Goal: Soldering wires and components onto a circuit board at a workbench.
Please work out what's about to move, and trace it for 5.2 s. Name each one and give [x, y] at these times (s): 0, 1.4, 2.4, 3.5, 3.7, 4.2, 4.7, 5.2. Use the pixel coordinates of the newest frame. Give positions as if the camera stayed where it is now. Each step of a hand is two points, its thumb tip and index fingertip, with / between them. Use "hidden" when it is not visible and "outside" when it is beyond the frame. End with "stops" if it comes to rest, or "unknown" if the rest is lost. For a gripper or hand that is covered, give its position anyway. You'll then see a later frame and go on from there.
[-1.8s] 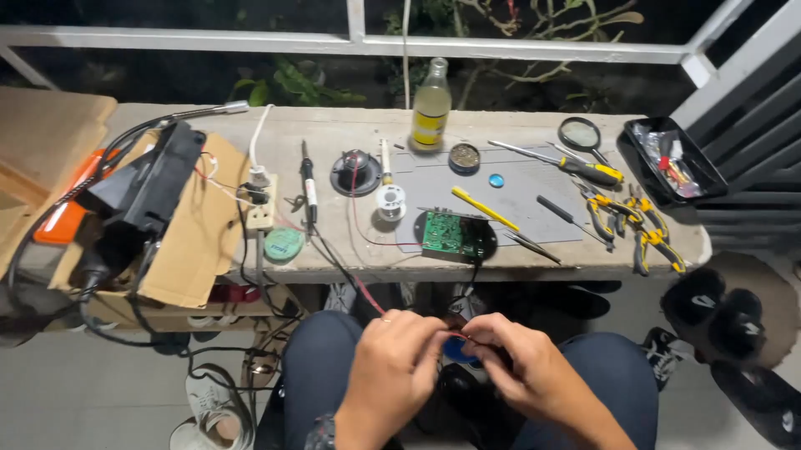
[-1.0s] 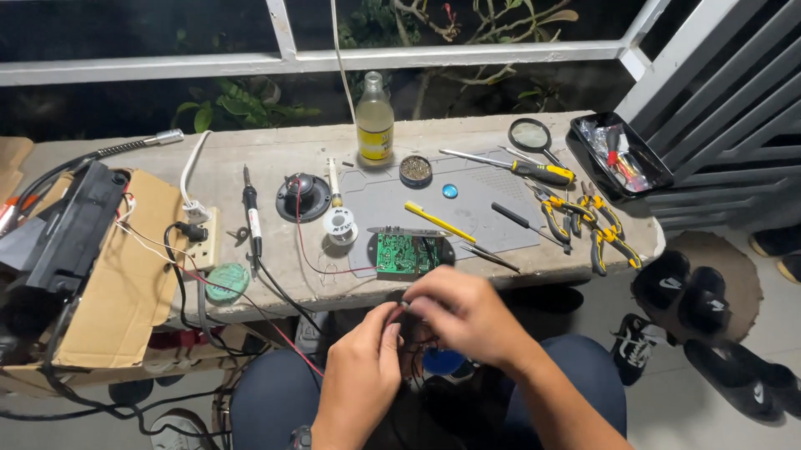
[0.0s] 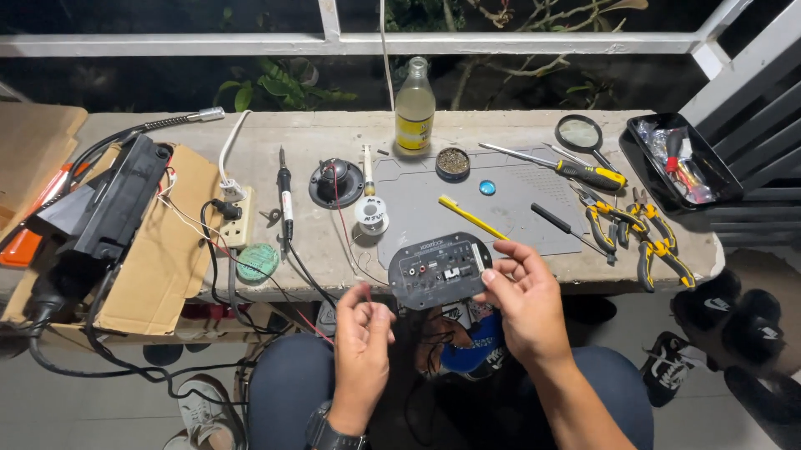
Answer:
green circuit board with black oval panel: [439, 270] [372, 346] [353, 391] [369, 376] [370, 377] [371, 376] [368, 375] [378, 376]
red and black wire with connector: [320, 334] [288, 307] [352, 309] [358, 311] [358, 312] [354, 305] [344, 296] [347, 291]
left hand: [382, 310]/[369, 285] [411, 398]/[318, 291] outside/[315, 325] outside/[330, 319] outside/[330, 318] [398, 449]/[330, 320] [407, 430]/[322, 326] [417, 432]/[335, 328]
right hand: [487, 273]/[495, 246] [399, 409]/[398, 397] [406, 284]/[402, 289] [405, 333]/[401, 326] [403, 333]/[401, 327] [398, 329]/[408, 336] [393, 328]/[393, 329] [386, 332]/[389, 337]

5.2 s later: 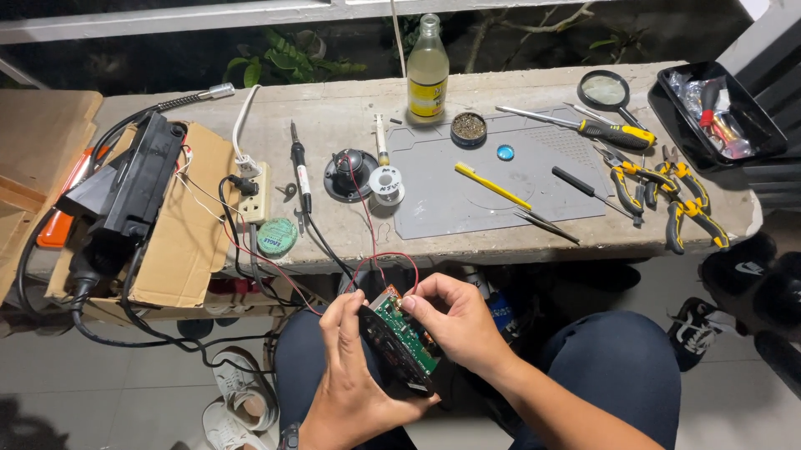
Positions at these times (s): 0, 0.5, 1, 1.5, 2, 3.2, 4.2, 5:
green circuit board with black oval panel: [399, 342] [403, 341] [402, 341] [399, 338] [403, 348] [411, 251] [462, 211] [462, 211]
red and black wire with connector: [365, 260] [371, 264] [372, 266] [368, 259] [374, 263] [363, 241] stops
black power cord with plug: hidden hidden hidden hidden hidden hidden [473, 270] [453, 297]
left hand: [439, 395]/[355, 296] [444, 391]/[358, 296] [445, 390]/[359, 298] [440, 390]/[348, 294] [433, 407]/[368, 294] [469, 273]/[349, 217] [409, 294]/[414, 283] [394, 317]/[407, 302]
right hand: [405, 300]/[408, 305] [409, 296]/[416, 304] [409, 297]/[414, 307] [416, 293]/[408, 298] [416, 303]/[420, 307] [472, 259]/[453, 245] [520, 225]/[539, 189] [416, 314]/[419, 332]

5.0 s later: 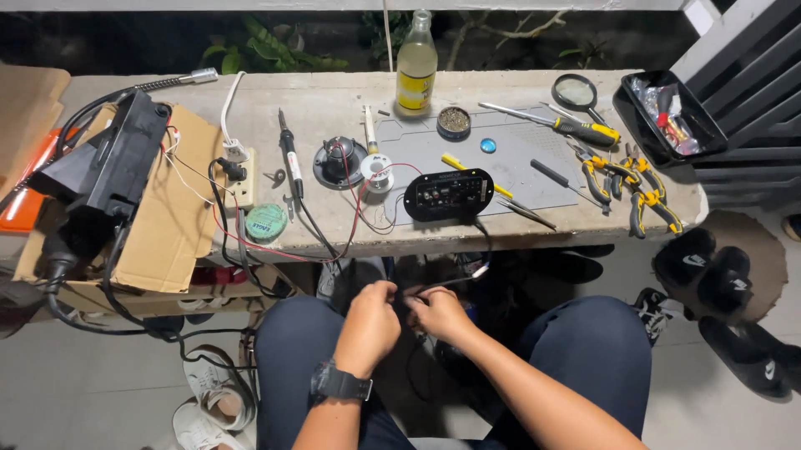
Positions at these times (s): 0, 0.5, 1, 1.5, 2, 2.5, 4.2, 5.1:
black power cord with plug: [438, 285] [429, 290] [485, 313] [544, 270] [516, 257] [538, 370] [289, 309] [270, 259]
left hand: [382, 303]/[394, 290] [396, 317]/[401, 320] [404, 305]/[409, 290] [426, 351]/[454, 305] [448, 313]/[465, 292] [494, 353]/[530, 328] [195, 234]/[217, 215] [264, 251]/[258, 248]
right hand: [401, 303]/[404, 321] [477, 248]/[458, 261] [444, 306]/[429, 288] [574, 267]/[556, 261] [485, 321]/[488, 272] [433, 308]/[417, 295] [480, 410]/[454, 421] [279, 240]/[265, 232]

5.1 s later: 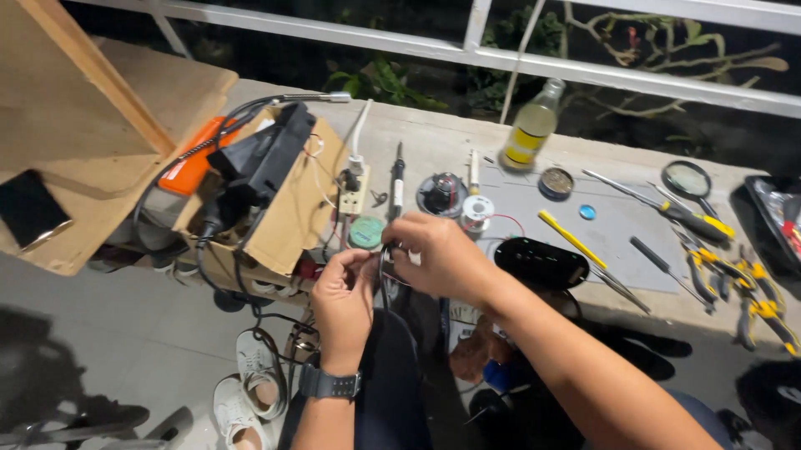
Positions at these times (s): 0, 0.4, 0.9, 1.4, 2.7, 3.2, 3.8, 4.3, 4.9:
green circuit board with black oval panel: [542, 264] [542, 264] [542, 264] [542, 264] [539, 263] [543, 264] [540, 274] [541, 278] [537, 280]
black power cord with plug: [383, 269] [344, 209] [339, 212] [342, 215] [344, 226] stops
left hand: [373, 260]/[369, 256] [342, 237]/[341, 239] [314, 232]/[313, 239] [317, 235]/[313, 237] [508, 243]/[507, 242] [514, 241]/[512, 242] [510, 253]/[508, 254] [510, 258]/[510, 258] [506, 261]/[508, 260]
right hand: [393, 254]/[385, 244] [369, 179]/[359, 167] [359, 184]/[344, 178] [353, 189]/[346, 181] [578, 280]/[595, 257] [601, 274]/[602, 253] [586, 289]/[604, 264] [574, 293]/[603, 271] [572, 296]/[600, 275]

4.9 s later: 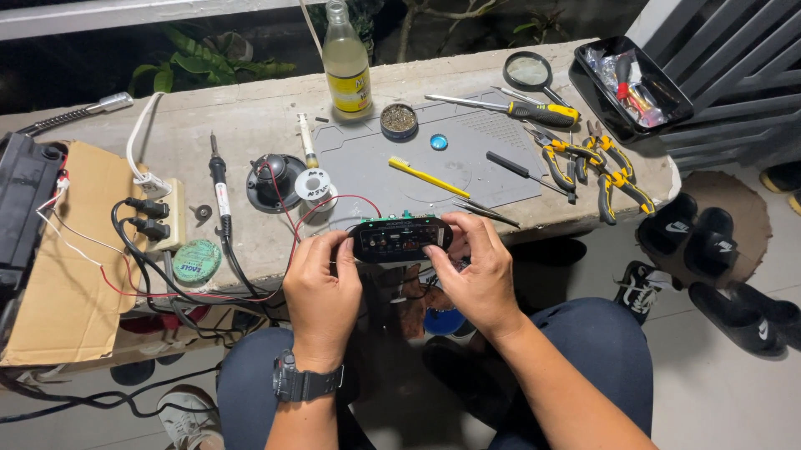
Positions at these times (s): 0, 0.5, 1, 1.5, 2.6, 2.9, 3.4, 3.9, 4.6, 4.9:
black power cord with plug: [143, 273] [143, 273] [143, 273] [143, 273] [143, 273] [132, 281] [146, 254] [158, 237] [362, 346] [389, 317]
left hand: [344, 237]/[347, 235] [346, 239]/[347, 238] [345, 239]/[348, 237] [344, 236]/[348, 234] [181, 342]/[182, 328] [113, 310]/[104, 294] [123, 285]/[79, 266] [125, 268]/[94, 243] [204, 265]/[197, 252] [230, 217]/[231, 233]
right hand: [430, 246]/[446, 214] [429, 247]/[442, 217] [430, 248]/[442, 216] [431, 243]/[445, 216] [397, 238]/[405, 217] [187, 224]/[161, 221] [174, 216]/[160, 208] [166, 220]/[157, 207] [365, 350]/[354, 346] [351, 354]/[347, 348]

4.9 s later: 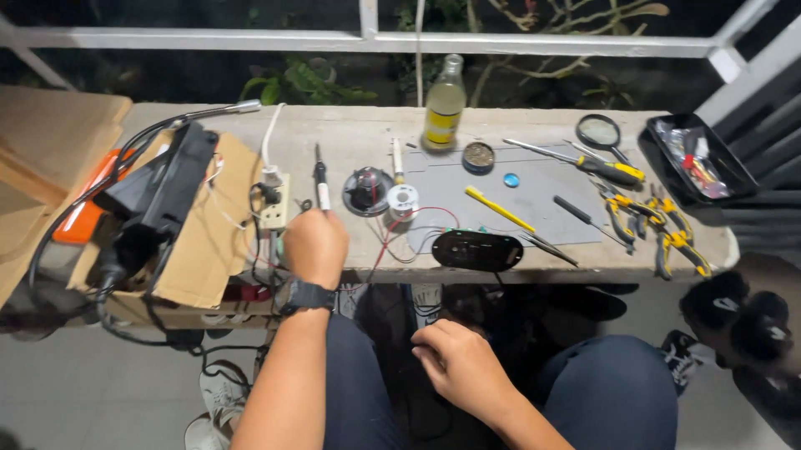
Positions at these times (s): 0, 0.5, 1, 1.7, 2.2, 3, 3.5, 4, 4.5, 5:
red and black wire with connector: [379, 257] [379, 257] [379, 257] [379, 257] [379, 257] [391, 281] [384, 285] [442, 264] stops
black power cord with plug: [449, 326] [503, 287] stops
black and white soldering iron: [322, 188] [409, 231] [581, 261] [495, 254] [359, 262] [364, 258] [376, 280] [550, 343] [571, 293] [604, 292]
left hand: [331, 215]/[327, 229] [419, 298]/[418, 298] [497, 335]/[499, 318] [430, 297]/[440, 277] [382, 303]/[384, 289] [373, 298]/[372, 281] [366, 309]/[368, 304] [415, 287]/[417, 270] [463, 273]/[474, 230] [454, 274]/[468, 210]
right hand: [418, 350]/[415, 344] [475, 321]/[458, 292] [560, 310]/[565, 298] [488, 294]/[455, 260] [428, 309]/[408, 281] [381, 308]/[370, 281] [398, 332]/[386, 305] [564, 379]/[559, 365] [620, 309]/[615, 287] [667, 280]/[667, 288]

